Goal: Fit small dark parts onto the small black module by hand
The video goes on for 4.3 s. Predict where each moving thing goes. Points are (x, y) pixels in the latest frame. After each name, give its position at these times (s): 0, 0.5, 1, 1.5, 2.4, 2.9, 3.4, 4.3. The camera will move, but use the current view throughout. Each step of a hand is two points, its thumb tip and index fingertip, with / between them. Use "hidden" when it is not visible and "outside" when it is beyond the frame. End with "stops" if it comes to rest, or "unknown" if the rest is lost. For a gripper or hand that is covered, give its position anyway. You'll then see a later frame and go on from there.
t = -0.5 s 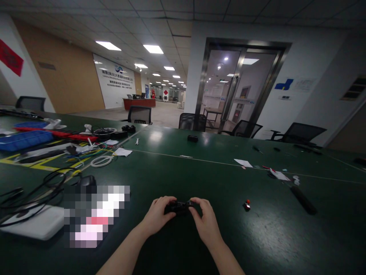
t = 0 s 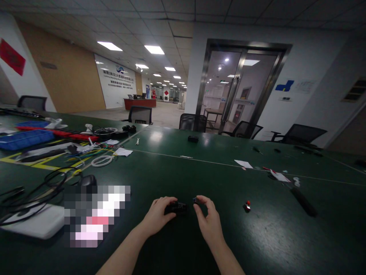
small dark part with metal tip: (197, 202) (204, 200) (208, 199) (208, 198) (206, 199) (190, 210) (183, 213) (185, 211)
right hand: (196, 206)/(196, 197) (202, 202)/(202, 195) (206, 201)/(207, 194) (207, 201)/(209, 193) (205, 201)/(206, 194) (188, 212)/(185, 205) (184, 217)/(179, 210) (185, 219)/(185, 201)

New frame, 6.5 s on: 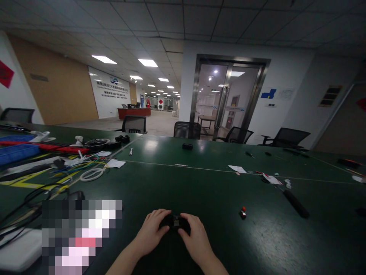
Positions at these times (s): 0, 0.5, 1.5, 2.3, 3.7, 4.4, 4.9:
small dark part with metal tip: (180, 222) (180, 223) (180, 223) (180, 222) (185, 220) (193, 214) (198, 212)
right hand: (183, 230)/(180, 216) (182, 231)/(181, 215) (181, 232)/(180, 215) (181, 231)/(178, 217) (184, 223)/(181, 215) (191, 217)/(191, 207) (196, 213)/(196, 207)

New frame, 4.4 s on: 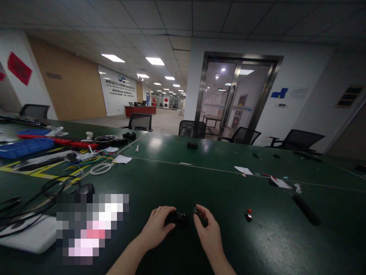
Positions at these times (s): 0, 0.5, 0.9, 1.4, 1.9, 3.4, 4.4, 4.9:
small dark part with metal tip: (198, 212) (203, 211) (204, 210) (203, 211) (201, 211) (182, 223) (185, 219) (184, 221)
right hand: (196, 215)/(196, 206) (202, 212)/(201, 206) (203, 212)/(203, 206) (201, 213)/(199, 212) (199, 212)/(200, 205) (183, 227)/(176, 220) (185, 227)/(184, 210) (183, 230)/(183, 211)

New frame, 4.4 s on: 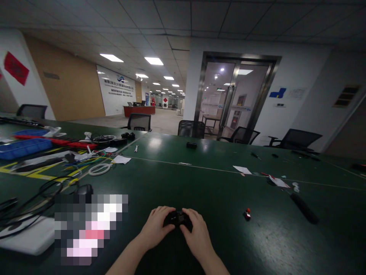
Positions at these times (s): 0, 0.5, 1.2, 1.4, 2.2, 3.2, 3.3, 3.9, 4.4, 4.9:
small dark part with metal tip: (184, 218) (183, 220) (182, 220) (182, 220) (182, 222) (196, 212) (198, 211) (203, 208) stops
right hand: (185, 227)/(183, 210) (182, 229)/(182, 211) (183, 228)/(182, 215) (183, 229)/(181, 216) (182, 227)/(178, 220) (195, 214)/(194, 207) (197, 213)/(196, 206) (201, 210)/(201, 205) stops

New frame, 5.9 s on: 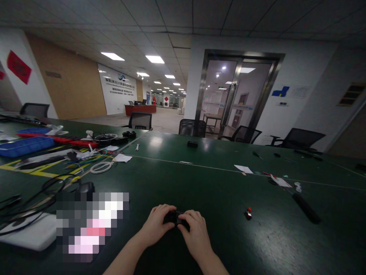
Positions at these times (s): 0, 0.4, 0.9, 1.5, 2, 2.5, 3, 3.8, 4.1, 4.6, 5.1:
small dark part with metal tip: (181, 221) (183, 218) (183, 218) (183, 218) (182, 221) (183, 221) (188, 216) (199, 206) (203, 205) stops
right hand: (182, 226)/(177, 218) (183, 225)/(183, 210) (186, 225)/(186, 208) (185, 226)/(184, 211) (182, 228)/(178, 217) (183, 227)/(179, 218) (186, 220)/(184, 212) (198, 210)/(199, 201) (203, 209)/(204, 200) (205, 208)/(206, 201) (206, 209)/(207, 202)

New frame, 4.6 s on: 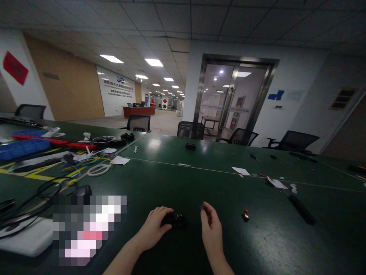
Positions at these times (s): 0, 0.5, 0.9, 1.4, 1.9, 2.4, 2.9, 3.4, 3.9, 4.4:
small dark part with metal tip: (203, 208) (203, 208) (202, 208) (192, 213) (179, 224) (181, 220) stops
right hand: (203, 210)/(204, 203) (204, 211)/(204, 203) (203, 211)/(203, 204) (191, 216)/(190, 209) (181, 228)/(175, 220) (181, 232)/(182, 211) (183, 230)/(181, 213) stops

